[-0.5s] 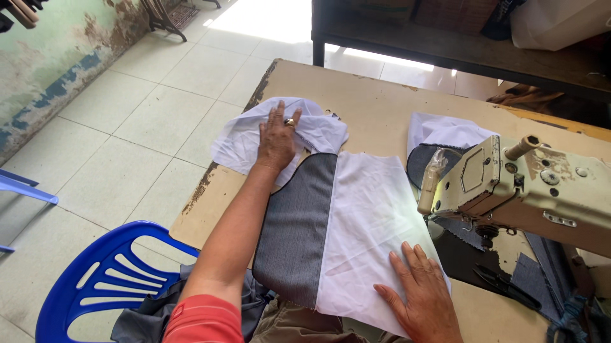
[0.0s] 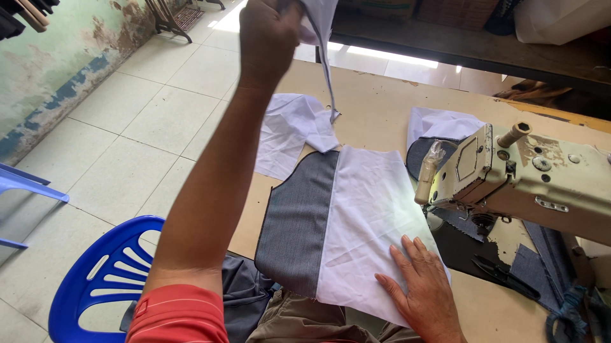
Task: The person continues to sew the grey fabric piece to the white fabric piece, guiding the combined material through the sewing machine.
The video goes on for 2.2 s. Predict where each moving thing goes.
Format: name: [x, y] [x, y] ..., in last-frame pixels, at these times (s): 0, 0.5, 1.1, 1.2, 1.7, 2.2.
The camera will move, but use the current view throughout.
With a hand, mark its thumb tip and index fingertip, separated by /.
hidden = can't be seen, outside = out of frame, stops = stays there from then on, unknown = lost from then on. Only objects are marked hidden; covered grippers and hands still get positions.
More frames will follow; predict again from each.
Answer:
white fabric piece with dark stitched edge: [304, 100] [297, 132] [310, 180] [304, 180] [296, 176] [341, 197]
joined grey and white fabric panel: [346, 229] [346, 229] [357, 229] [351, 232] [357, 233] [369, 195]
left hand: [298, 11]/[293, 28] [293, 149]/[284, 137] [309, 204]/[313, 180] [301, 209]/[301, 165] [264, 154]/[271, 150] [328, 237]/[347, 218]
right hand: [380, 283]/[391, 253] [381, 279]/[393, 251] [404, 273]/[425, 256] [394, 277]/[426, 254] [415, 271]/[415, 259] [361, 255]/[361, 236]

